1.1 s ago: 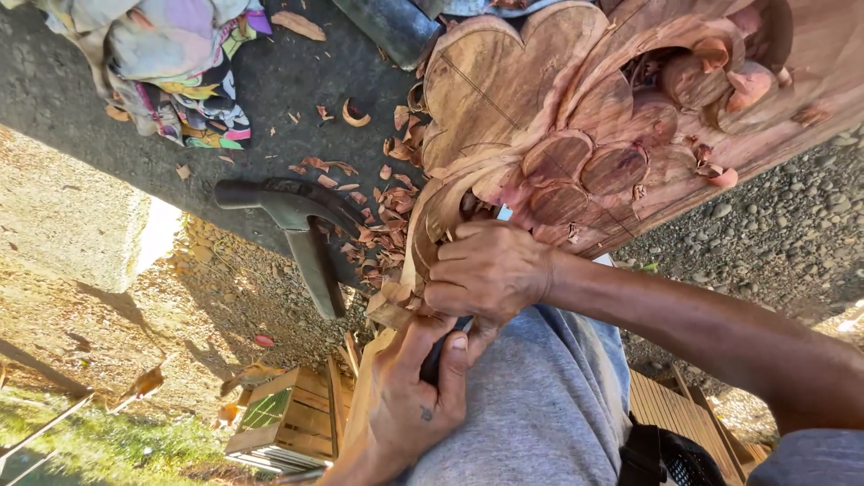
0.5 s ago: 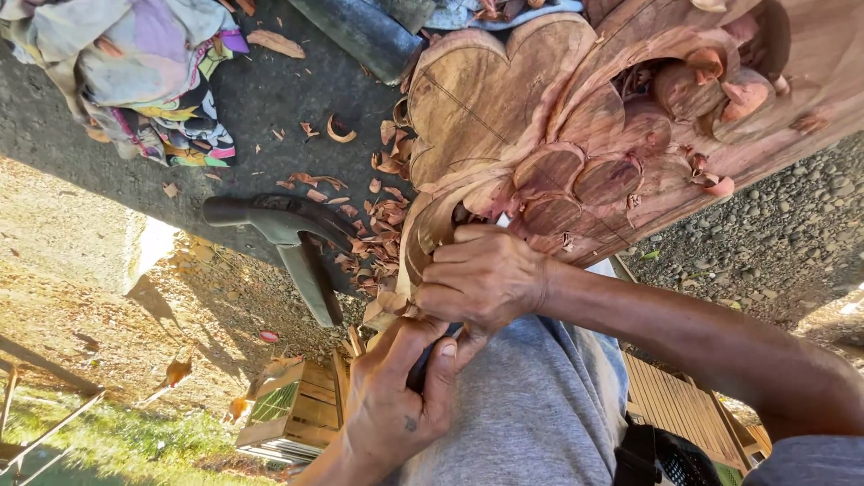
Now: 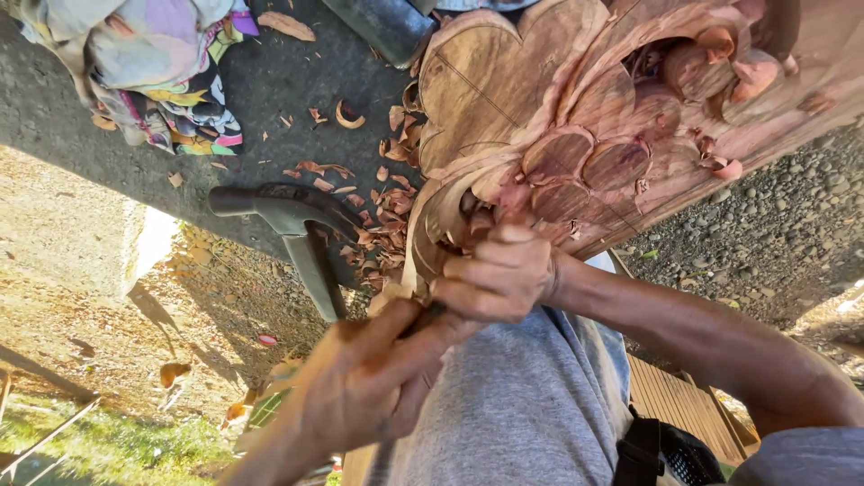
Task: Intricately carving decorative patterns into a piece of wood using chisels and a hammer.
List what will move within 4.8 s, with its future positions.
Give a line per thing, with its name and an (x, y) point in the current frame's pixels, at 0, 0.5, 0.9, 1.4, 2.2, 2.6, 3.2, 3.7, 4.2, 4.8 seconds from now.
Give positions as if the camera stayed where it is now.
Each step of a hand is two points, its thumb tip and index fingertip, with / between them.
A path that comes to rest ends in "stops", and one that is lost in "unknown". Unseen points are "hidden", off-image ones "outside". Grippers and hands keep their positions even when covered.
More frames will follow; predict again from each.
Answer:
dark-handled carving chisel: (435, 309) (468, 331) (470, 329) (471, 331) (469, 315) (467, 317) (455, 316) (461, 311) (459, 303) (458, 240)
left hand: (436, 343)/(460, 311) (467, 346)/(465, 316) (466, 343)/(465, 316) (469, 349)/(470, 323) (462, 341)/(462, 320) (458, 333)/(459, 310) (443, 346)/(454, 327) (453, 330)/(453, 304) (455, 317)/(457, 290) (442, 255)/(461, 245)
right hand: (438, 307)/(440, 272) (462, 362)/(456, 300) (465, 361)/(457, 302) (464, 362)/(460, 304) (448, 337)/(453, 283) (449, 346)/(445, 287) (441, 332)/(434, 280) (458, 356)/(436, 279) (455, 327)/(442, 265) (438, 285)/(450, 200)

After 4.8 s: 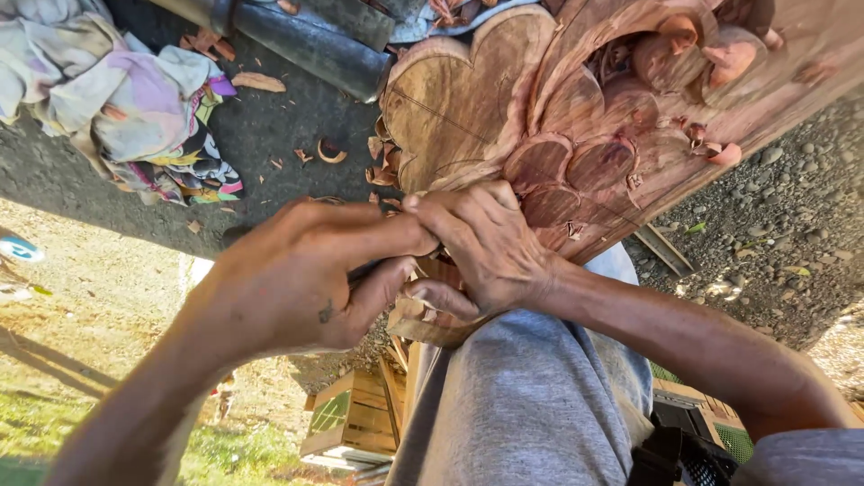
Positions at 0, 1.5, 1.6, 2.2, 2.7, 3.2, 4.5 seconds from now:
dark-handled carving chisel: (425, 254) (359, 328) (361, 325) (369, 337) (350, 336) (347, 345) (366, 227)
left hand: (406, 273)/(423, 260) (344, 348)/(361, 303) (354, 345)/(368, 300) (361, 364)/(375, 312) (327, 363)/(352, 327) (320, 358)/(346, 318) (399, 172)/(378, 173)
right hand: (417, 298)/(416, 215) (653, 136)/(728, 19) (657, 135)/(734, 15) (687, 134)/(774, 7) (679, 137)/(747, 21) (678, 135)/(748, 17) (672, 121)/(758, 2)

